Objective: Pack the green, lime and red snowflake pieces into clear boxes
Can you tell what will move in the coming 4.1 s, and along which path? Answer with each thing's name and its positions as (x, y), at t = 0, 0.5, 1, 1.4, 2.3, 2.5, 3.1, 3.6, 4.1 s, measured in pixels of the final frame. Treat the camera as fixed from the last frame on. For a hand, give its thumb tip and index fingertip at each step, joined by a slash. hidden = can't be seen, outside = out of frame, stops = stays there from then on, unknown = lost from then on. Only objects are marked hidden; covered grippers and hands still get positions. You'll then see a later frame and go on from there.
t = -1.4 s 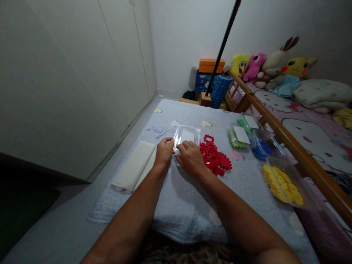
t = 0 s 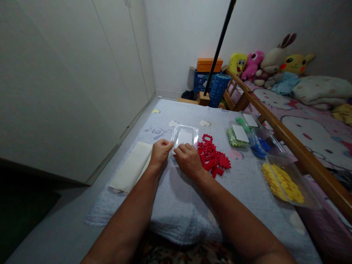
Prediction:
left hand: (175, 142)/(169, 147) (175, 142)/(172, 144) (172, 150)/(173, 147) (173, 152)/(176, 146) (175, 152)/(178, 149) (175, 152)/(179, 149) (179, 147)/(177, 146) (181, 146)/(178, 149) (180, 149)/(176, 149)
right hand: (173, 155)/(175, 155) (174, 153)/(176, 152) (175, 153)/(176, 152) (175, 150)/(177, 151) (176, 147)/(178, 151) (177, 147)/(178, 150) (178, 146)/(179, 150) (179, 147)/(180, 151) (184, 143)/(184, 147)

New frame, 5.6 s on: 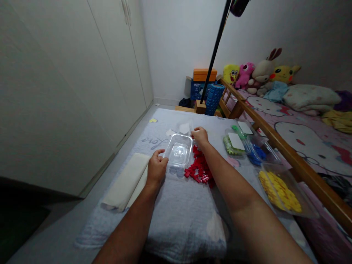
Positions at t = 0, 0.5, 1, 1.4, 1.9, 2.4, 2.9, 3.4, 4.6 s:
red toothed plate piece: hidden hidden hidden hidden (220, 169) (220, 163) (182, 157) (182, 161) (182, 161)
right hand: (192, 133)/(193, 130) (199, 138)/(198, 137) (219, 165)/(215, 159) (219, 166)/(219, 163) (221, 168)/(222, 164) (222, 162)/(224, 161) (186, 153)/(183, 154) (194, 151)/(191, 148) (194, 150)/(191, 149)

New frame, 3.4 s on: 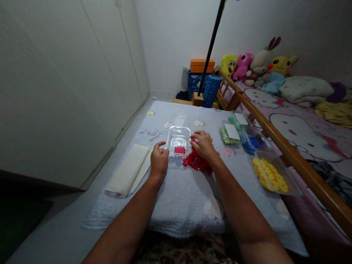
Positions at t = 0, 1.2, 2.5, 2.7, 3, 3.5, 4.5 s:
red snowflake ring piece: (194, 142) (190, 143) (181, 151) stops
small red block piece: hidden hidden hidden hidden (196, 154) (186, 141) (183, 141)
left hand: (168, 151)/(166, 144) (160, 151)/(160, 146) (171, 141)/(167, 136) (169, 142)/(166, 137) (169, 142)/(166, 137) (170, 143)/(168, 137) (170, 142)/(168, 134)
right hand: (191, 142)/(189, 139) (192, 140)/(189, 140) (189, 159)/(190, 154) (191, 156)/(191, 155) (195, 154)/(193, 152) (188, 142)/(183, 140) (193, 154)/(192, 152)

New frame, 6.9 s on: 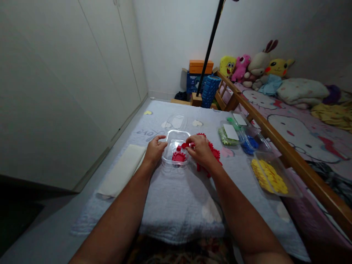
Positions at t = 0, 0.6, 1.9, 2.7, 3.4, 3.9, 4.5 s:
small red block piece: hidden (194, 142) (183, 142) (179, 142) (179, 142) hidden hidden
small red block piece: hidden hidden hidden (192, 141) (189, 136) (182, 144) hidden
right hand: (187, 147)/(185, 146) (198, 143)/(194, 141) (183, 143)/(183, 141) (194, 142)/(188, 141) (190, 138)/(188, 135) (187, 139)/(185, 136) (192, 142)/(191, 141)

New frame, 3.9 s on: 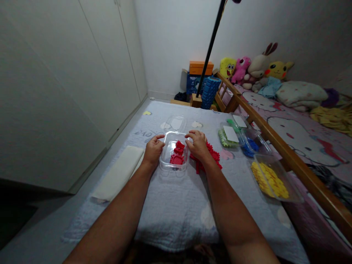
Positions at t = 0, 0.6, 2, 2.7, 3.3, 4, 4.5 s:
small red block piece: hidden (192, 141) (169, 147) stops
red bar piece: hidden hidden hidden (193, 154) (183, 145) (182, 145) hidden
small red connector piece: hidden hidden hidden hidden hidden (193, 159) (196, 149)
right hand: (187, 140)/(184, 138) (192, 144)/(190, 143) (194, 149)/(193, 145) (195, 149)/(194, 148) (187, 143)/(184, 143) (192, 158)/(194, 159) (196, 150)/(194, 150)

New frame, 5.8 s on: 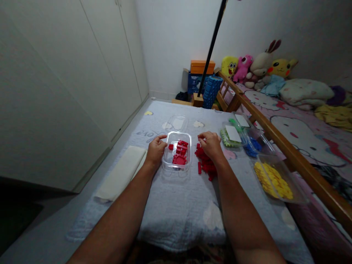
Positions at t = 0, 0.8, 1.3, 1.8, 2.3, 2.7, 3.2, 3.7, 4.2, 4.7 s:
red snowflake piece: hidden (197, 145) (194, 138) (185, 142) (183, 144) hidden hidden hidden hidden hidden
red snowflake piece: hidden hidden hidden hidden (202, 151) (202, 150) (180, 142) (175, 144) stops
right hand: (200, 139)/(196, 139) (198, 148)/(196, 146) (192, 138)/(192, 139) (186, 138)/(183, 139) (202, 153)/(201, 151) (202, 151)/(199, 149) (183, 141)/(180, 139) (183, 139)/(180, 136) (207, 155)/(205, 156) (197, 163)/(198, 163)

